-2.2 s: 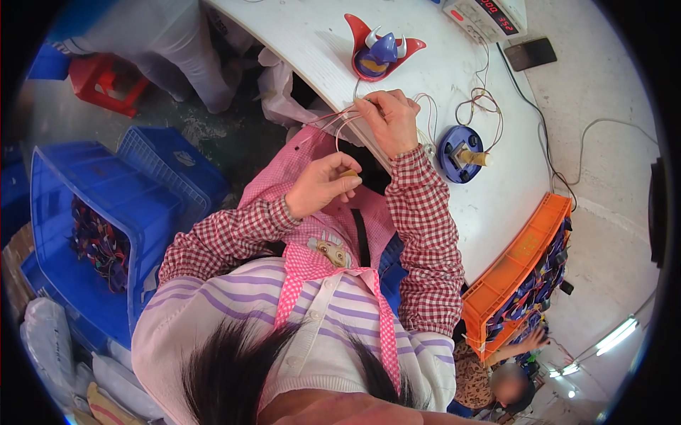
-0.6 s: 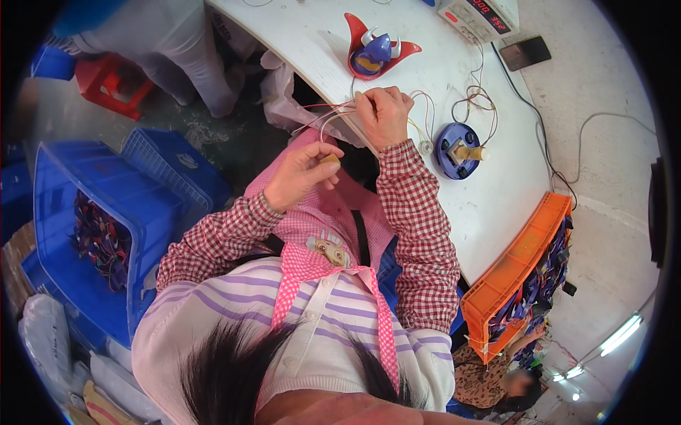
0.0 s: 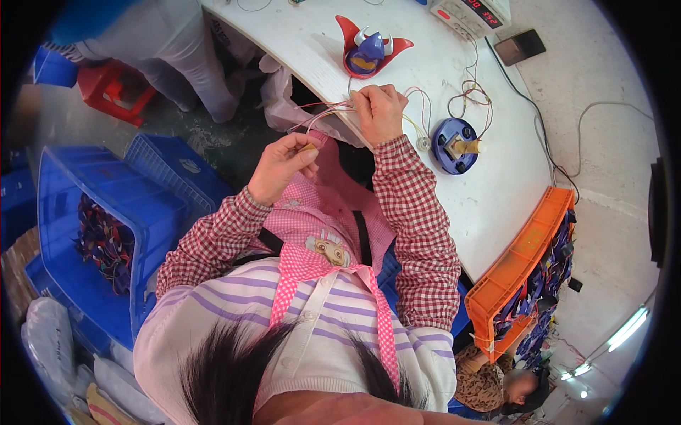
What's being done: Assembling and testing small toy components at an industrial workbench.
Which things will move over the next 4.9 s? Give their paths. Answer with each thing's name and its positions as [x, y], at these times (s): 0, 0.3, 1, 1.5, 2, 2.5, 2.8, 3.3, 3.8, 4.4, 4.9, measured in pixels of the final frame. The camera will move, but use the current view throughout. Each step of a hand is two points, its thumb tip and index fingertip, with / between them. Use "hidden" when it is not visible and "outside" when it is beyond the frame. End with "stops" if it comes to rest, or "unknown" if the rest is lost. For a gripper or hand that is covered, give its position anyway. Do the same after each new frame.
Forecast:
round blue toy base: [454, 146] [454, 146] [454, 146] [454, 146] [454, 146] [454, 146] [454, 146] [454, 146] [454, 146] [454, 146] [480, 160]
green circuit board with wires: [352, 103] [352, 102] [354, 103] [353, 102] [346, 91] [365, 94] stops
small tan switch board: [309, 149] [308, 148] [308, 146] [310, 146] [316, 129] [350, 149] [357, 155] [363, 158] [356, 163] hidden hidden
right hand: [352, 97]/[356, 98] [353, 97]/[359, 99] [354, 95]/[360, 101] [351, 96]/[358, 99] [350, 91]/[357, 92] [379, 155]/[379, 144] [366, 169]/[370, 158] [363, 173]/[370, 164] [357, 174]/[363, 167] [459, 151]/[483, 153] [503, 168]/[498, 162]

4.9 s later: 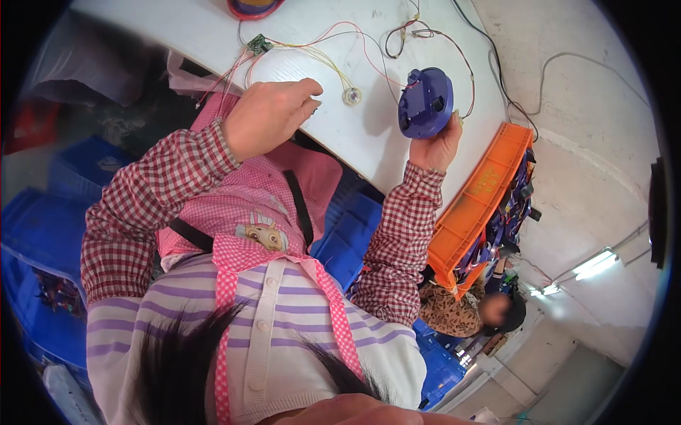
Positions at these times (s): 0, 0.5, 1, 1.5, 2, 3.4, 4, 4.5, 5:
round blue toy base: [426, 103] [401, 100] stops
green circuit board with wires: [260, 45] [260, 45] [260, 45] [261, 44] [261, 48] [253, 56] [250, 55] [252, 54] [255, 53]
small tan switch board: hidden [290, 117] [284, 139] [282, 137] [300, 119] [262, 57] stops
left hand: [312, 104]/[313, 91] [282, 114]/[294, 103] [276, 147]/[282, 124] [258, 48]/[258, 33] [258, 51]/[253, 43] [255, 65]/[258, 34] [253, 62]/[255, 35] [254, 62]/[258, 37] [257, 57]/[260, 35]
right hand: [455, 113]/[449, 106] [422, 106]/[438, 102] [292, 151]/[297, 130] [291, 142]/[293, 132] [308, 122]/[306, 115] [277, 55]/[276, 45] [270, 62]/[268, 54] [269, 61]/[270, 54] [274, 53]/[278, 53]

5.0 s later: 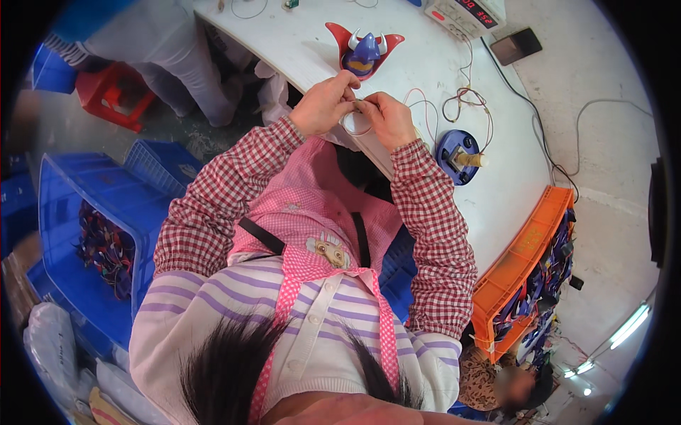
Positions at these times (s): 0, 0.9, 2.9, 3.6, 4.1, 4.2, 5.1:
purple horned toy head with red collar: [363, 53] [363, 53] [363, 53] [366, 39] [407, 64] [436, 90] [391, 118]
round blue toy base: [458, 157] [458, 157] [462, 163] [483, 171] [483, 171] [477, 167] [416, 145]
taped power test probe: [468, 159] [468, 159] [497, 162] [496, 175] stops
green circuit board with wires: [352, 101] [358, 87] [358, 87] [358, 87] [441, 125] [463, 143] hidden
small tan switch board: [358, 104] hidden hidden [379, 151] [385, 158] [383, 155] hidden
left hand: [351, 105]/[354, 89] [342, 147]/[348, 136] [434, 174]/[453, 130] [367, 54]/[336, 29] [402, 69]/[394, 51] [430, 95]/[424, 73] [376, 129]/[386, 95]
right hand: [363, 105]/[365, 106] [373, 82]/[398, 70] [483, 152]/[490, 154] [383, 107]/[393, 87] [436, 127]/[440, 123] [456, 144]/[459, 143] [411, 121]/[427, 106]

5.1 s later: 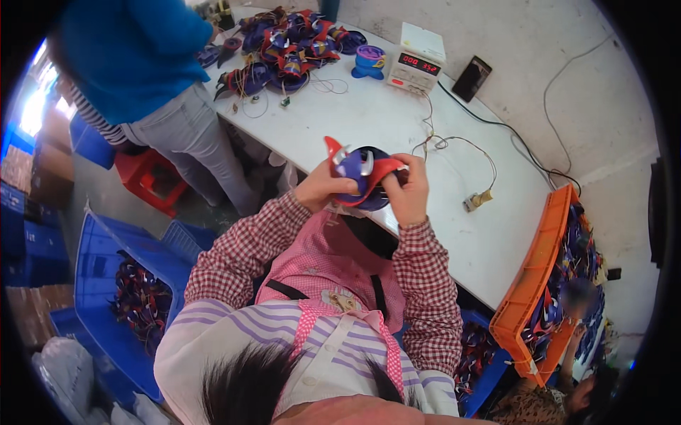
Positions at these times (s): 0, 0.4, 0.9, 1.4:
purple horned toy head with red collar: [359, 172] [310, 132] [316, 111] [323, 127]
round blue toy base: [372, 183] [317, 149] [319, 128] [330, 148]
left hand: [354, 185]/[362, 160] [314, 136]/[305, 122] [321, 110]/[313, 114] [312, 122]/[308, 116]
right hand: [384, 174]/[394, 158] [392, 202]/[400, 192] [415, 222]/[421, 217] [410, 232]/[414, 226]

